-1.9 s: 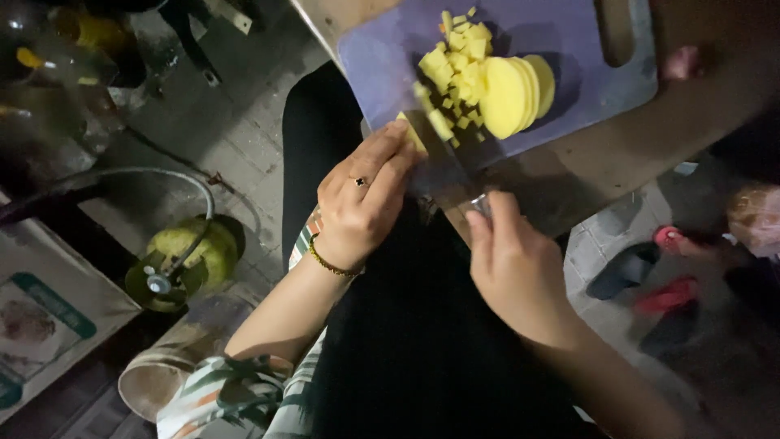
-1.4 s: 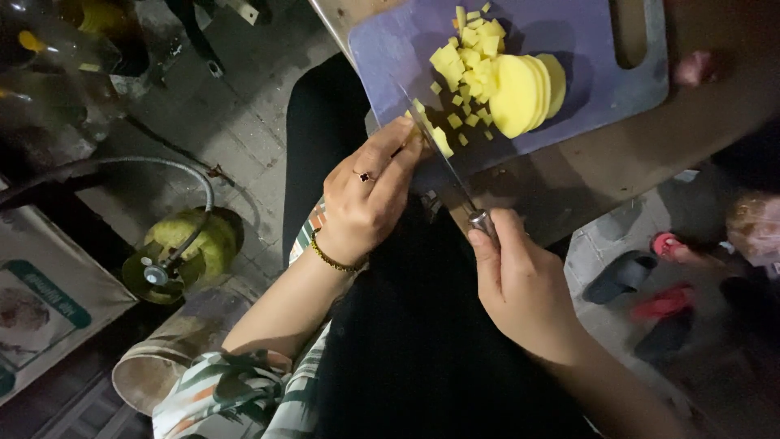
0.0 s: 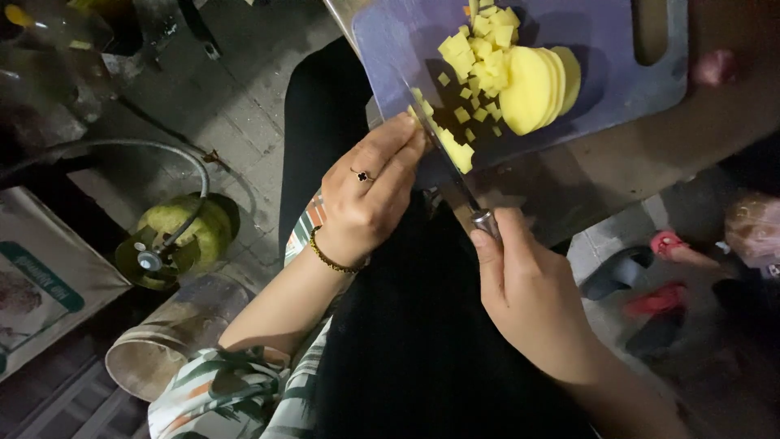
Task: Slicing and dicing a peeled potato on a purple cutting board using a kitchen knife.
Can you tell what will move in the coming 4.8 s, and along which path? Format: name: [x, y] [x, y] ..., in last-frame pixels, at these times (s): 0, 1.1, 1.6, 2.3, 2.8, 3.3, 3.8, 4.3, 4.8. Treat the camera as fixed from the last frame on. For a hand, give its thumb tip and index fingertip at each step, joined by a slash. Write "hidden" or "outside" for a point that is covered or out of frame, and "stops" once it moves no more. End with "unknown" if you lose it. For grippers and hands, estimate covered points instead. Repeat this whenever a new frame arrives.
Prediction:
kitchen knife: [461, 183] [486, 145] [511, 134] [496, 138] [500, 138] [506, 138] [524, 130] [515, 127] [489, 161]
bundle of potato strips: [419, 124] [410, 127] [399, 122] stops
pile of diced potato: [481, 55] [477, 57] [459, 50] stops
left hand: [418, 143]/[420, 135] [412, 145]/[414, 138] [471, 181]/[471, 166] [467, 184]/[473, 155] [468, 183]/[469, 155] [466, 188]/[457, 150] [473, 178]/[479, 151] [453, 148]/[462, 124] [487, 134]/[524, 79]
right hand: [480, 243]/[486, 221] [502, 208]/[517, 185] [525, 194]/[537, 171] [514, 202]/[529, 176] [517, 204]/[532, 177] [521, 204]/[534, 180] [536, 197]/[549, 174] [528, 198]/[550, 168] [512, 201]/[521, 168]

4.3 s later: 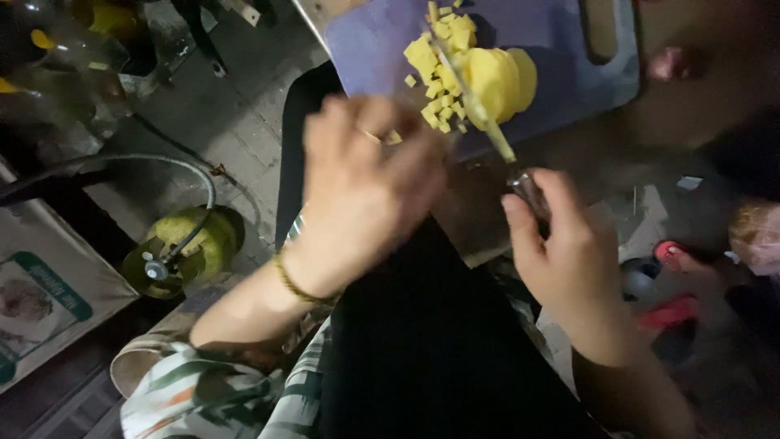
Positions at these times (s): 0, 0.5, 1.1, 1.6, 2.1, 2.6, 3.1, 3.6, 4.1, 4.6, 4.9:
kitchen knife: [498, 137] [475, 168] [475, 159] [518, 192] [541, 206] [472, 198] [469, 200] [463, 207] [461, 205] [465, 211] [453, 201]
left hand: [438, 154]/[444, 131] [468, 140]/[499, 90] [479, 195]/[482, 111] [491, 173]/[485, 98] [444, 101]/[443, 42] [389, 148]/[381, 121] [383, 149]/[375, 120] [386, 154]/[373, 123] [381, 148]/[377, 133] stops
right hand: [513, 202]/[532, 174] [498, 206]/[505, 174] [495, 199]/[512, 173] [539, 246]/[557, 221] [558, 266]/[577, 242] [494, 262]/[499, 234] [484, 262]/[486, 236] [480, 267]/[481, 240] [476, 264]/[480, 241] [482, 274]/[489, 245] [470, 263]/[478, 234]

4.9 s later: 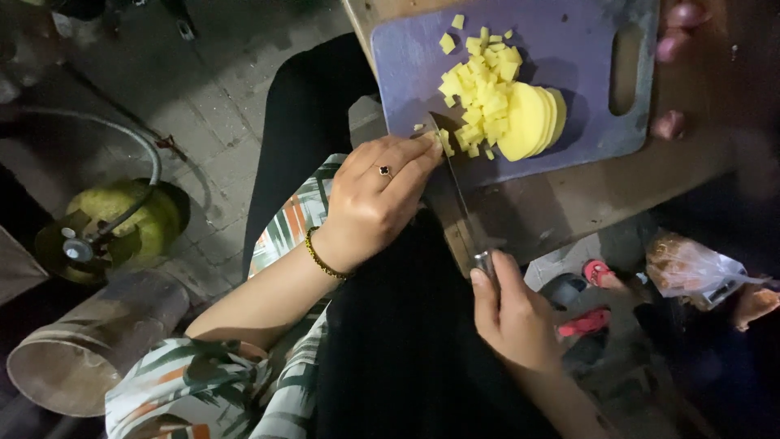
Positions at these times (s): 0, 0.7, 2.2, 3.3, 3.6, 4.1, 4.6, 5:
kitchen knife: [468, 217] [471, 215] [469, 212] [462, 219] [455, 212] [485, 199] [523, 196] [557, 223]
pile of diced potato: [481, 87] [481, 87] [481, 87] [481, 87] [481, 87] [474, 83] [470, 68] [470, 68]
left hand: [432, 163]/[436, 147] [432, 156]/[436, 145] [426, 160]/[436, 146] [427, 157]/[430, 147] [427, 149]/[433, 149] [449, 133]/[445, 131] [498, 221]/[515, 133] [509, 188]/[514, 95]
right hand: [478, 280]/[489, 252] [481, 277]/[481, 255] [480, 274]/[475, 255] [476, 280]/[474, 260] [462, 270]/[470, 252] [490, 250]/[507, 231] [533, 247]/[554, 215] [569, 286]/[592, 254]

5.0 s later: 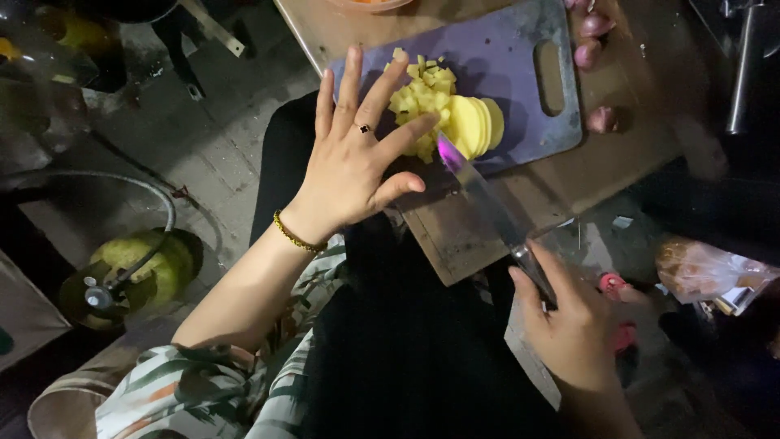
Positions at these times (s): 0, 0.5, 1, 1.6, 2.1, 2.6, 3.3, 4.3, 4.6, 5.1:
kitchen knife: [500, 219] [573, 215] [599, 211] [551, 227] [463, 158] [469, 154] [471, 176] [492, 177] [499, 176] [502, 164]
stack of potato slices: [470, 126] [470, 126] [485, 102] [522, 44] [389, 121] [404, 144] [406, 144] [431, 149] stops
left hand: [433, 187]/[434, 113] [413, 158]/[450, 137] [502, 126]/[498, 123] [503, 59]/[535, 4] [382, 132]/[377, 104] [391, 166]/[406, 160] [407, 145]/[390, 116] [441, 88]/[445, 86] [502, 218]/[509, 146] [467, 138]/[464, 88]
right hand: [521, 277]/[532, 243] [574, 274]/[595, 252] [591, 277]/[616, 257] [560, 254]/[569, 236] [480, 189]/[495, 176] [481, 192]/[497, 179] [487, 218]/[505, 201] [514, 217]/[534, 201] [514, 209]/[531, 188] [526, 205]/[546, 187]

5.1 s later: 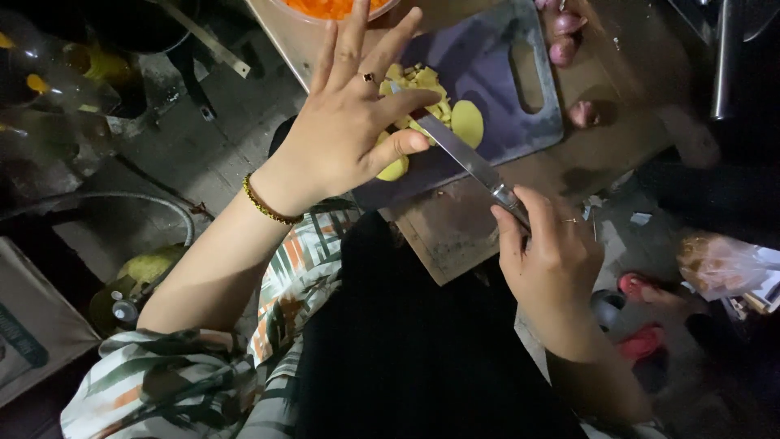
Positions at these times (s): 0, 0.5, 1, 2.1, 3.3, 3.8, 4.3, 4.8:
kitchen knife: [480, 168] [506, 208] [450, 204] [442, 225] [428, 215] [418, 202] [418, 204] [420, 209]
stack of potato slices: [391, 162] [391, 162] [391, 162] [351, 158] [335, 155] [331, 165] [320, 170] [326, 169]
left hand: [435, 146]/[437, 96] [426, 130]/[424, 77] [381, 189]/[342, 133] [385, 184]/[369, 155] [382, 187]/[369, 161] [382, 189]/[366, 175] [375, 186]/[374, 162] [379, 197]/[368, 144]
right hand: [506, 208]/[522, 189] [536, 257]/[554, 239] [477, 253]/[488, 233] [460, 273]/[470, 247] [451, 262]/[458, 239] [438, 244]/[445, 225] stops

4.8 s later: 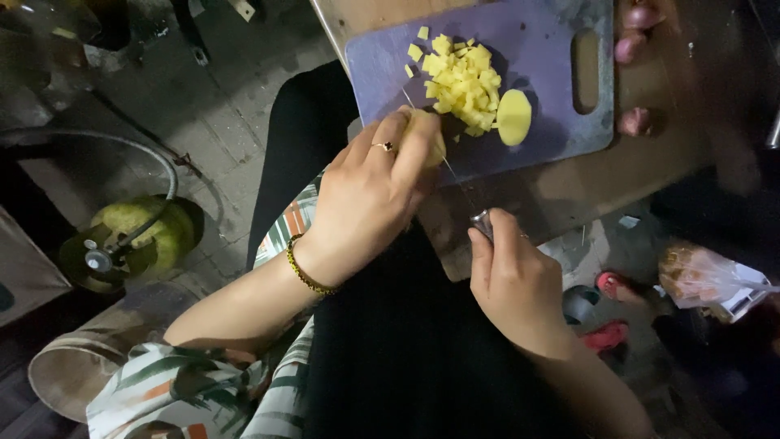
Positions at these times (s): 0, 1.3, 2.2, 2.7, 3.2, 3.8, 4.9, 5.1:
kitchen knife: [463, 190] [443, 177] [453, 187] [452, 186] [437, 177] [441, 179] [447, 181] [449, 182]
stack of potato slices: [423, 137] [418, 131] [421, 133] [421, 130] [416, 131] [416, 134] [408, 132] [410, 132]
left hand: [424, 172]/[430, 110] [421, 163]/[424, 124] [428, 163]/[397, 117] [419, 158]/[400, 142] [410, 161]/[422, 123] [423, 165]/[416, 129] [406, 158]/[401, 146] [404, 153]/[405, 147]
right hand: [480, 232]/[492, 213] [463, 223]/[476, 204] [469, 236]/[479, 213] [473, 235]/[486, 215] [453, 219]/[467, 200] [453, 221]/[462, 204] [456, 234]/[467, 223] [457, 234]/[470, 221]

